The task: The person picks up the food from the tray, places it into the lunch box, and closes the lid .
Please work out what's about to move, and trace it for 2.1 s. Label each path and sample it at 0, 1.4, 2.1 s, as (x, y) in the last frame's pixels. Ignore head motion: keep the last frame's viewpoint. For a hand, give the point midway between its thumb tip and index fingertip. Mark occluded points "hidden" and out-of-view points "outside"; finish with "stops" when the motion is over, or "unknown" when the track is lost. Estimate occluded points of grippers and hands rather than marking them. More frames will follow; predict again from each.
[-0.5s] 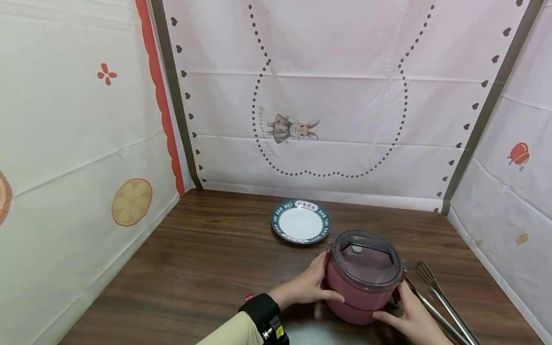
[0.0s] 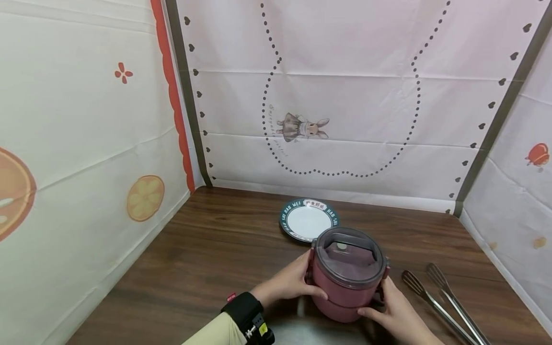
left hand: (317, 266) (292, 267) (294, 272)

